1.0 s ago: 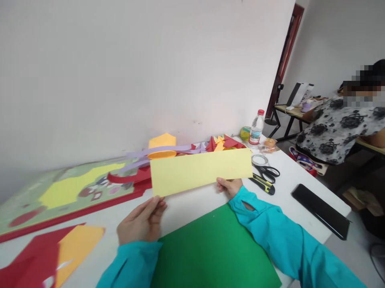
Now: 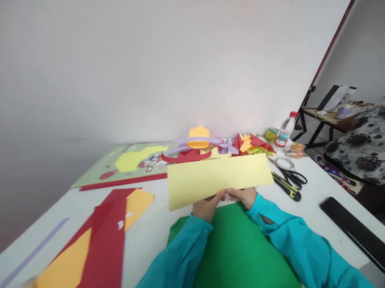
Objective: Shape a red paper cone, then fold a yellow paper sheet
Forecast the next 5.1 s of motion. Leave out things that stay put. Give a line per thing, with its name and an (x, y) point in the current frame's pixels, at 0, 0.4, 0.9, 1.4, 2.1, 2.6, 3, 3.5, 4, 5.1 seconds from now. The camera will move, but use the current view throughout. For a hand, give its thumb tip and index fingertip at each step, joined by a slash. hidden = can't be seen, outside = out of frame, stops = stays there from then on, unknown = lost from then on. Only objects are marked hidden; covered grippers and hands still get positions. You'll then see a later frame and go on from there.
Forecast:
long pale yellow paper strip: (220, 178) (213, 179) (195, 176) (188, 173) (216, 178) (237, 163) (244, 162) (229, 183) (230, 183) (249, 173)
left hand: (224, 190)/(222, 199) (227, 191)/(223, 197) (214, 186)/(209, 186) (207, 183)/(203, 181) (228, 193)/(222, 201) (207, 182)/(203, 182) (202, 181)/(200, 181) (224, 198)/(227, 198) (224, 199)/(227, 197) (195, 185)/(198, 184)
right hand: (226, 189)/(230, 194) (226, 190)/(228, 192) (241, 177)/(244, 179) (254, 167)/(255, 171) (226, 190)/(229, 200) (243, 175)/(246, 176) (246, 173)/(247, 174) (229, 193)/(232, 201) (230, 192)/(233, 201) (253, 173)/(256, 177)

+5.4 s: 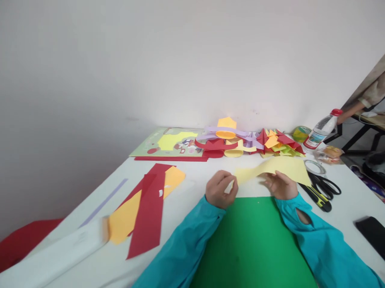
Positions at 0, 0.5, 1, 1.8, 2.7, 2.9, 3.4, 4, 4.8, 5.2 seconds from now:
long pale yellow paper strip: (271, 167) (256, 172) (248, 177) (238, 168) (235, 167) (235, 168) (239, 178) (240, 179) (245, 168) (248, 168)
left hand: (235, 180)/(237, 181) (253, 184)/(249, 195) (255, 187)/(250, 198) (238, 175)/(237, 179) (236, 172)/(233, 177) (239, 175)/(236, 180) (255, 192)/(252, 202) (250, 190)/(251, 191) (224, 174)/(226, 174) (217, 171)/(219, 170)
right hand: (275, 171)/(273, 175) (258, 183)/(257, 186) (253, 188)/(254, 189) (267, 178)/(269, 178) (278, 169)/(278, 174) (268, 177)/(269, 172) (259, 185)/(254, 183) (254, 190)/(248, 188) (269, 177)/(264, 175) (270, 177)/(265, 174)

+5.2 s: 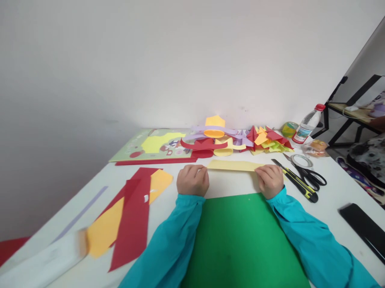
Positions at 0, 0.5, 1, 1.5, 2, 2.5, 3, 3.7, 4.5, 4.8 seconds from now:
long pale yellow paper strip: (237, 166) (240, 166) (231, 176) (220, 173) (213, 171) (223, 176) (236, 169) (244, 164) (230, 176) (238, 173)
left hand: (205, 171)/(207, 170) (204, 168)/(207, 169) (237, 185)/(239, 186) (226, 179)/(230, 179) (219, 175)/(223, 176) (236, 184)/(239, 184) (222, 177)/(225, 179) (205, 169)/(209, 169) (236, 185)/(240, 184) (226, 180)/(231, 180)
right hand: (260, 173)/(255, 171) (259, 172)/(255, 171) (242, 186)/(237, 184) (253, 177)/(249, 175) (264, 168)/(261, 168) (243, 185)/(237, 183) (252, 175)/(247, 174) (265, 168)/(260, 166) (243, 184)/(238, 182) (250, 179)/(245, 177)

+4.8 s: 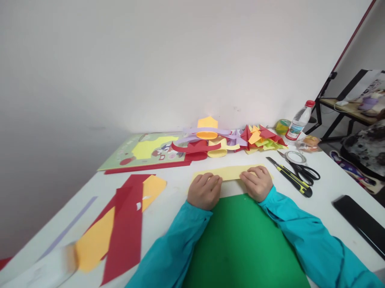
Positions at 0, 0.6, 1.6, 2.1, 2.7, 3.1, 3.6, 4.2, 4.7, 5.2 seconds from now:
long pale yellow paper strip: (232, 174) (232, 167) (236, 167) (229, 173) (217, 172) (221, 173) (212, 171) (214, 172) (221, 174) (231, 166)
left hand: (220, 182)/(225, 181) (198, 174)/(201, 172) unknown
right hand: (244, 179)/(239, 177) (251, 173)/(246, 170) (248, 174)/(244, 172) (241, 181)/(236, 178) (241, 177)/(238, 175) (237, 182)/(233, 181) (253, 168)/(250, 169) (241, 178)/(237, 171) (236, 181)/(235, 180) (247, 171)/(244, 171)

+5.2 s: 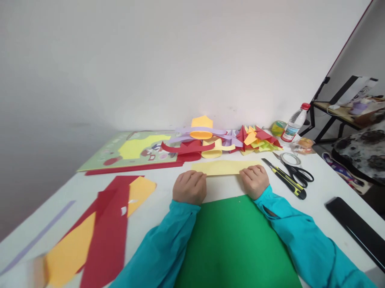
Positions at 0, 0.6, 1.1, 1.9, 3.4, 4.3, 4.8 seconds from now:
long pale yellow paper strip: (226, 168) (227, 166) (215, 176) (207, 174) (229, 165) (221, 177) (222, 168)
left hand: (206, 176)/(208, 177) (187, 173)/(190, 173) (222, 185)/(224, 183) (213, 182)/(218, 181) (198, 175)/(201, 175) (219, 186)/(223, 186) (196, 175)/(201, 175)
right hand: (242, 173)/(239, 173) (246, 172)/(242, 170) (236, 181)/(232, 179) (242, 176)/(238, 173) (248, 172)/(244, 171) (234, 186)/(229, 184) (243, 177)/(238, 175)

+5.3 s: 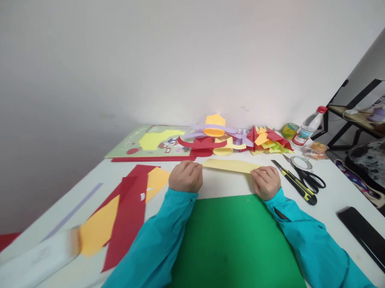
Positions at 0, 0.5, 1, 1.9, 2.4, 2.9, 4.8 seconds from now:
long pale yellow paper strip: (232, 166) (232, 175) (225, 174) (216, 170) (220, 172) (230, 175) (231, 190)
left hand: (200, 168)/(204, 167) (233, 183)/(234, 181) (229, 183)/(234, 182) (219, 176)/(223, 176) (226, 180)/(228, 182) (234, 186)/(237, 184) (216, 183)/(226, 179)
right hand: (254, 175)/(249, 174) (245, 184)/(240, 181) (246, 183)/(241, 179) (261, 169)/(259, 168) (249, 180)/(245, 172) (241, 187)/(237, 184) (240, 184)/(239, 173)

